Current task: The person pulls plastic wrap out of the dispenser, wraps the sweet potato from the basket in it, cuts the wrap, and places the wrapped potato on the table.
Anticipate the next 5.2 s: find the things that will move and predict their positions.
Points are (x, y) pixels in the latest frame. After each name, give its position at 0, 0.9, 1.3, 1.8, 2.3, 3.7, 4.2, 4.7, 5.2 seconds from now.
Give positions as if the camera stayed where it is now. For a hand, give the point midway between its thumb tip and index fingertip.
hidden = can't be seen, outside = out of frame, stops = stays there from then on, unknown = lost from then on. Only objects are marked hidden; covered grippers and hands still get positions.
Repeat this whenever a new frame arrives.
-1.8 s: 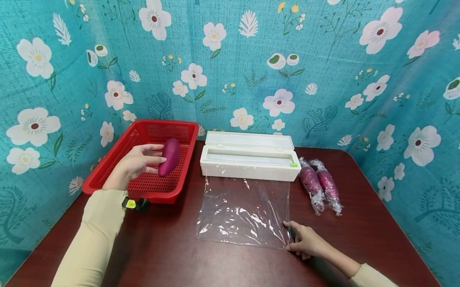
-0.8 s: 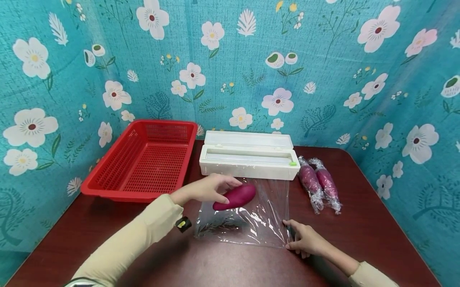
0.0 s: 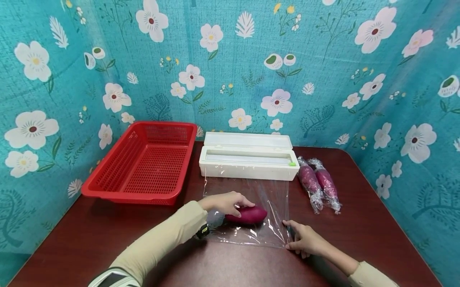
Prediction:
purple sweet potato: (247, 214) (253, 231) (253, 231) (259, 245) (253, 226) (249, 220) stops
left hand: (251, 211) (239, 206) (230, 229) (258, 247) (250, 225) (216, 240) (207, 239) (211, 227) (213, 218)
right hand: (287, 235) (289, 232) (290, 233) (290, 233) (289, 236) (294, 248) (295, 246) (296, 238) (299, 231)

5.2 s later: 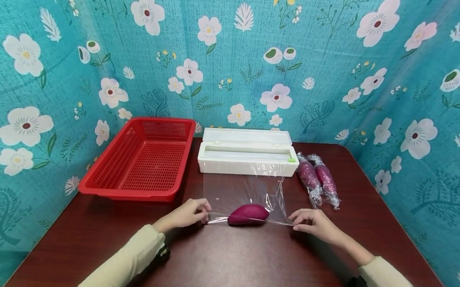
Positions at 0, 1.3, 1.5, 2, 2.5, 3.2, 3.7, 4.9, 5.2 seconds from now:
purple sweet potato: (249, 214) (247, 207) (248, 206) (248, 203) (248, 204) (247, 199) (246, 196) stops
clear plastic wrap sheet: (247, 201) (247, 198) (248, 197) (248, 194) (247, 195) (247, 191) (246, 188) stops
left hand: (212, 215) (215, 204) (218, 205) (224, 209) (222, 210) (219, 204) (219, 197) (226, 196) (228, 195)
right hand: (298, 228) (292, 210) (291, 206) (285, 209) (284, 211) (286, 205) (281, 200) (276, 201) (275, 198)

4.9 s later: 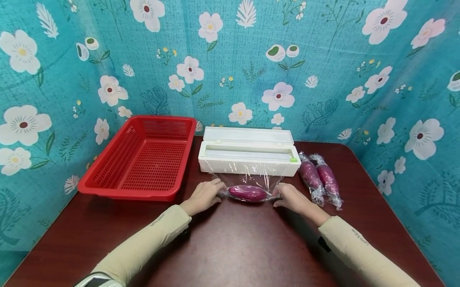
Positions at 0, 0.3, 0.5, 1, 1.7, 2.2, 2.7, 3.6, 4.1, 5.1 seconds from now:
purple sweet potato: (247, 193) (248, 195) (250, 192) (252, 188) (253, 182) (250, 179) (251, 175) (251, 170) (251, 170) (252, 175)
clear plastic wrap sheet: (247, 187) (248, 186) (250, 185) (254, 181) (255, 177) (251, 175) (253, 171) (254, 169) (253, 168) (254, 173)
left hand: (227, 196) (229, 196) (230, 193) (232, 186) (235, 178) (237, 176) (238, 174) (240, 171) (241, 171) (239, 175)
right hand: (278, 202) (277, 199) (277, 195) (275, 186) (270, 186) (269, 181) (269, 179) (264, 173) (265, 173) (264, 179)

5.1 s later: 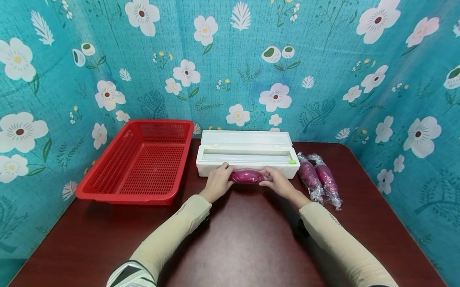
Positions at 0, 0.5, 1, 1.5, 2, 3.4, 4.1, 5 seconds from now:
left hand: (237, 177) (235, 178) (237, 177) (240, 177) (258, 172) (267, 166) (288, 156) (297, 164)
right hand: (262, 180) (265, 183) (272, 172) (288, 169) (286, 168) (285, 172) (289, 168) (293, 172)

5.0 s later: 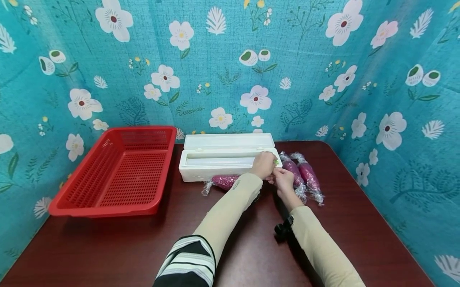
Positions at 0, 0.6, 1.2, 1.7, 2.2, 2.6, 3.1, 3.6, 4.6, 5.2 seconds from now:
green slide cutter: (275, 163) (275, 162) (276, 163) (275, 164) (274, 164) (272, 163) (270, 163) (262, 163) (258, 164) (236, 163)
left hand: (279, 163) (279, 162) (278, 162) (278, 164) (275, 164) (274, 164) (271, 163) (264, 163) (261, 164) (239, 164)

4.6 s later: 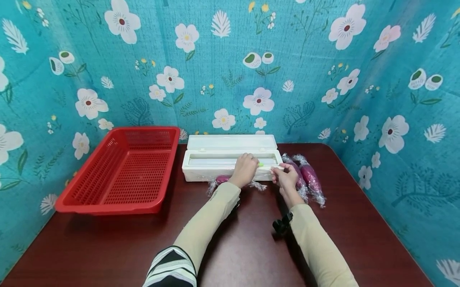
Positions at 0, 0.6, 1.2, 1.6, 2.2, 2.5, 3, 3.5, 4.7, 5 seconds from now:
green slide cutter: (260, 165) (239, 164) (237, 165) (236, 164) (228, 165) (218, 164) (208, 165) (191, 164) (186, 164) (186, 164)
left hand: (263, 165) (242, 164) (241, 165) (241, 165) (233, 163) (222, 162) (204, 159) (193, 160) (212, 171) (214, 189)
right hand: (280, 167) (280, 166) (280, 166) (279, 166) (281, 166) (280, 166) (281, 166) (280, 166) (280, 164) (270, 179)

